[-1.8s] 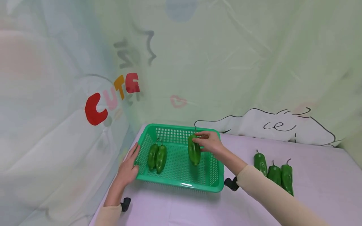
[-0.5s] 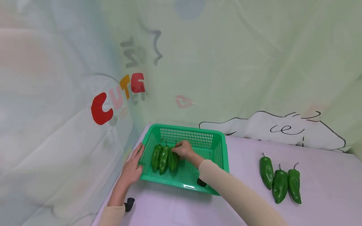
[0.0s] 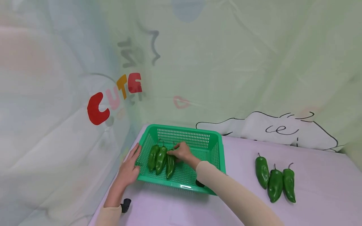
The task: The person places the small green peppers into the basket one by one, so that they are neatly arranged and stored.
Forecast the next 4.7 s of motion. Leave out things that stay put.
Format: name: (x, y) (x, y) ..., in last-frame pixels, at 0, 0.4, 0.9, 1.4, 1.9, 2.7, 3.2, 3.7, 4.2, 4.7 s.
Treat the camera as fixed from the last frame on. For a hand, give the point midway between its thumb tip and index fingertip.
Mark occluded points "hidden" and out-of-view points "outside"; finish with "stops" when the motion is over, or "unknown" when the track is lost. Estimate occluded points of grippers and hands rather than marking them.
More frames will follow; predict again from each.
right hand: (180, 150) (182, 144) (187, 137) (204, 132) (227, 137) (272, 150) (301, 157) (306, 165) (298, 169) (296, 173)

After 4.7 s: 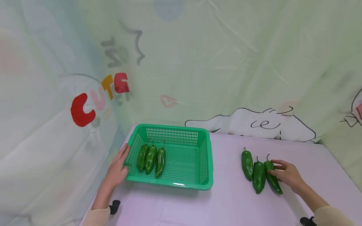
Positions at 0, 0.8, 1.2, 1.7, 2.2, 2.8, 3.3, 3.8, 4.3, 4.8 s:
green pepper: (273, 177) (277, 168) (279, 161) (264, 159) (238, 149) (207, 145) (185, 142) (175, 149) (173, 156) (169, 163)
right hand: (278, 165) (285, 156) (287, 149) (273, 146) (246, 138) (214, 134) (192, 132) (181, 140) (179, 147) (177, 150)

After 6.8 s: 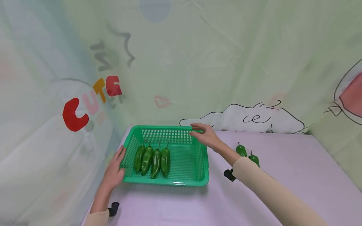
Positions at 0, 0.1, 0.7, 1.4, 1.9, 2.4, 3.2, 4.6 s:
green pepper: (254, 162) (254, 162) (254, 162) (254, 162) (251, 170) (253, 171) (248, 157) (211, 154)
right hand: (199, 129) (204, 129) (238, 136) (256, 149) (258, 156) (260, 159) (257, 144) (219, 140)

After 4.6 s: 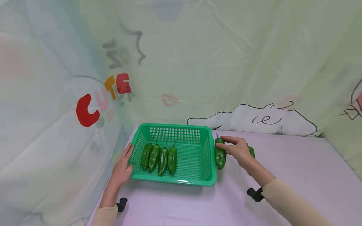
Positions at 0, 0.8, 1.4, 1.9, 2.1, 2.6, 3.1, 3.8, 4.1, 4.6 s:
green pepper: (220, 154) (208, 149) (191, 144) (183, 142) (183, 145) (183, 156) (183, 163) stops
right hand: (227, 140) (215, 135) (198, 131) (190, 130) (189, 133) (188, 144) (188, 150) (185, 144) (180, 132) (193, 128)

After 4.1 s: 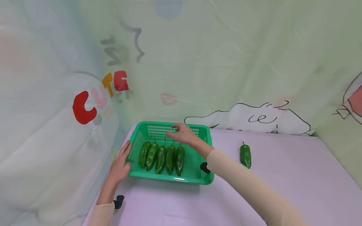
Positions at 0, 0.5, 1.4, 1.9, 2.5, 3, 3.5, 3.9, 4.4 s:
green pepper: (245, 157) (245, 157) (245, 157) (245, 157) (245, 158) (239, 156) (236, 143) (228, 133) hidden
right hand: (178, 130) (191, 127) (243, 134) (254, 143) (252, 150) (247, 147) (243, 135) (236, 125) unknown

